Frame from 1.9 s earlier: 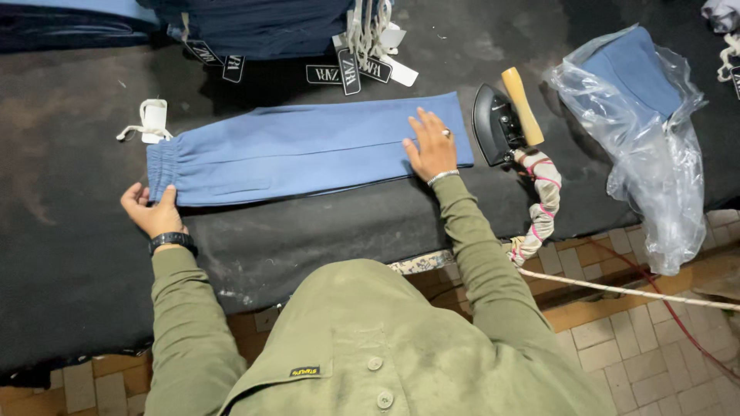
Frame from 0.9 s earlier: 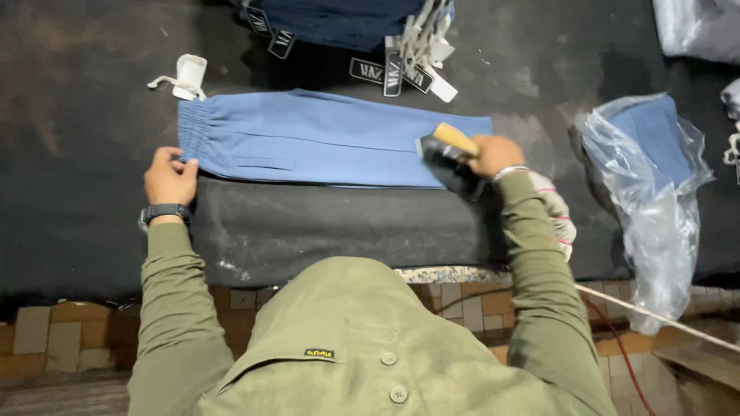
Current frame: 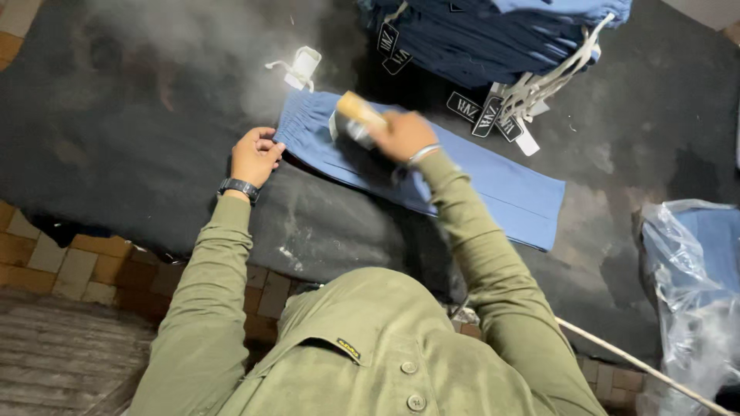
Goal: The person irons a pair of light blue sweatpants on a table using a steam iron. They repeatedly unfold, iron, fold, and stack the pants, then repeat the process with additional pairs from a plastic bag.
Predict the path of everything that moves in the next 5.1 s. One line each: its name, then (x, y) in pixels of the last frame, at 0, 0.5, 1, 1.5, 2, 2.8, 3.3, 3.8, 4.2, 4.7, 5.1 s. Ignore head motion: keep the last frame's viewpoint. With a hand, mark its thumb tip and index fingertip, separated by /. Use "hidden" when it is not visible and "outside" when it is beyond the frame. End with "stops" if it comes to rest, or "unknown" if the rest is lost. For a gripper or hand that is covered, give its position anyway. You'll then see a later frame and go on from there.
light blue sweatpants: (419, 168) (424, 161) (411, 170) (425, 169) (437, 175) (375, 147) (371, 146) (373, 146) (511, 205) (437, 165) (442, 165)
steam iron with wooden handle: (364, 136) (381, 173) (567, 218) (606, 236) stops
left hand: (285, 140)/(276, 128) (280, 148)/(258, 139) (275, 144)/(268, 149) (425, 230)/(429, 196) (474, 232)/(486, 177) (330, 157)/(313, 137) (331, 155)/(319, 139) (422, 202)/(433, 170) (519, 234)/(521, 219) (368, 159)/(351, 161) (387, 112)/(379, 116)
right hand: (369, 127)/(384, 127) (382, 167)/(395, 156) (562, 232)/(597, 216) (505, 208)/(528, 192) (560, 197)/(560, 182) (418, 209)/(443, 179) (399, 182)/(416, 159) (435, 186)/(442, 172) (502, 194)/(469, 170) (526, 205)/(520, 202) (527, 180)/(548, 165)

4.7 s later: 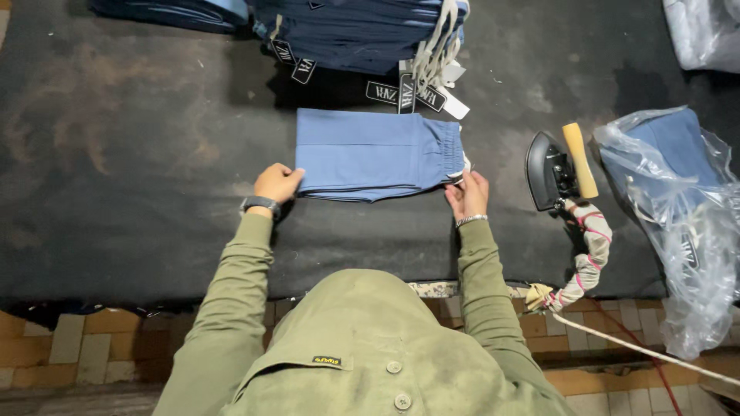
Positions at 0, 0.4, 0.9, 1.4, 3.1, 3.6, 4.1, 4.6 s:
light blue sweatpants: (376, 153) (369, 150) outside outside stops
clear plastic bag: (673, 220) (673, 220) (673, 220) (673, 220) (673, 220) outside (712, 230) (674, 231)
light blue sweatpants: (668, 150) (668, 150) (668, 150) (668, 150) (668, 150) (668, 150) (668, 150) (672, 172)
left hand: (303, 166)/(290, 174) (286, 114)/(280, 120) outside (310, 148)/(311, 152) (350, 196)/(352, 193) (289, 182)/(296, 176) (276, 170)/(284, 168) unknown
right hand: (467, 163)/(466, 162) (450, 138)/(466, 117) outside (432, 179)/(441, 175) unknown

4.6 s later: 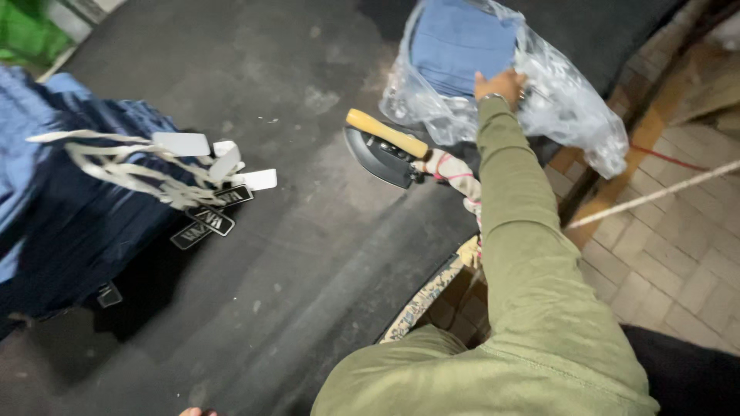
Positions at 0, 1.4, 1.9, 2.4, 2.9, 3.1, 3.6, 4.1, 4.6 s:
clear plastic bag: (509, 92) (526, 108) (399, 127) (399, 127) (399, 127) (399, 127) (410, 80) (386, 65) outside
light blue sweatpants: (462, 49) outside (301, 288) (308, 280) (190, 338) (202, 336) stops
bundle of folded light blue sweatpants: hidden hidden (426, 140) (426, 140) (426, 140) (426, 140) (439, 76) (399, 55) (269, 106)
right hand: (478, 69)/(518, 62) (350, 65)/(343, 56) (428, 262)/(438, 247) (390, 286)/(398, 263) (339, 251)/(341, 226) (354, 214)/(365, 184) (502, 71)/(496, 85) outside outside

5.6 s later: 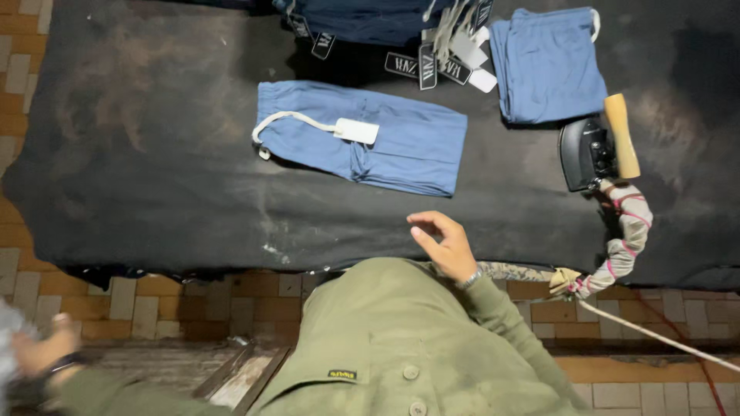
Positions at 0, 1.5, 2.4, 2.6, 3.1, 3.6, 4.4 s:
light blue sweatpants: (362, 139) (357, 135) (340, 127) (338, 126) (350, 134) stops
right hand: (415, 230)/(412, 217) (442, 144)/(451, 135) (506, 188)/(514, 187) (484, 170)/(496, 174) (506, 169)/(522, 168) (430, 192)/(432, 189) (494, 167)/(501, 168)

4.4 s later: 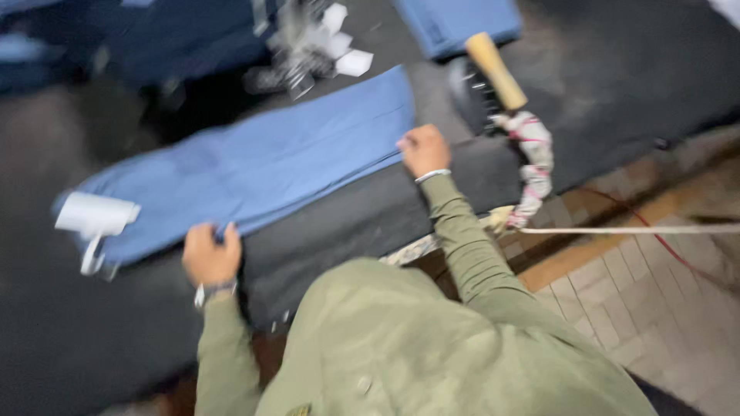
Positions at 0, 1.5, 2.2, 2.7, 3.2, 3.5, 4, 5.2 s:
light blue sweatpants: (249, 171) (256, 183) (295, 181) (174, 83) (274, 155) (295, 148) (284, 147) (258, 163)
left hand: (230, 227)/(216, 229) (227, 247)/(221, 244) (160, 224)/(135, 218) (19, 232)/(5, 225) (249, 224)/(243, 227) (241, 226)/(235, 225) (236, 228)/(232, 226) (250, 226)/(245, 224)
right hand: (403, 140)/(409, 138) (429, 164)/(440, 170) (467, 95)/(466, 88) (388, 56)/(381, 49) (437, 123)/(439, 114) (366, 118)/(370, 86) (393, 87)/(396, 55) (482, 81)/(504, 72)

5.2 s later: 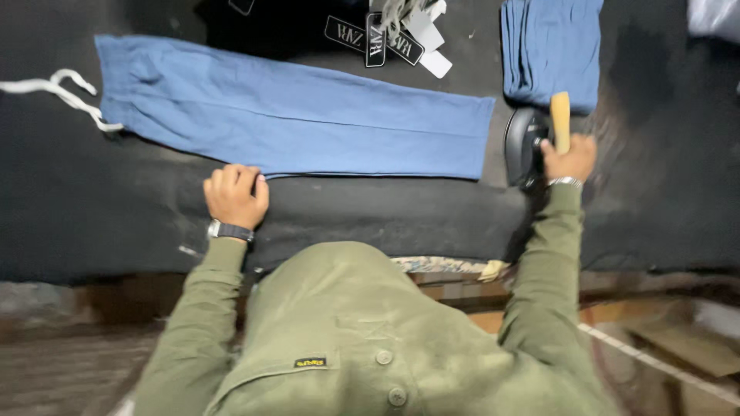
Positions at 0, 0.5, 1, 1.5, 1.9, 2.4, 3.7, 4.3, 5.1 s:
steam iron with wooden handle: (535, 141) (449, 118) (365, 103) (343, 168) (448, 131) (459, 116) (218, 105) (196, 51) (517, 146)
light blue sweatpants: (295, 116) (302, 116) (298, 113) (300, 114) (283, 116) (287, 117) (326, 113) (303, 123) (311, 114)
left hand: (260, 177)/(256, 172) (262, 176)/(259, 172) (259, 179)/(257, 174) (262, 181)/(258, 173) (258, 183)/(258, 174) (260, 184)/(259, 175) (113, 104)/(99, 96) (114, 107)/(99, 100) (199, 51)/(197, 15)
right hand: (540, 143)/(565, 146) (448, 113)/(467, 102) (375, 105)/(385, 89) (360, 158)/(356, 142) (444, 134)/(463, 120) (453, 117)/(475, 103) (254, 110)/(260, 95) (227, 51)/(236, 34) (520, 146)/(553, 133)

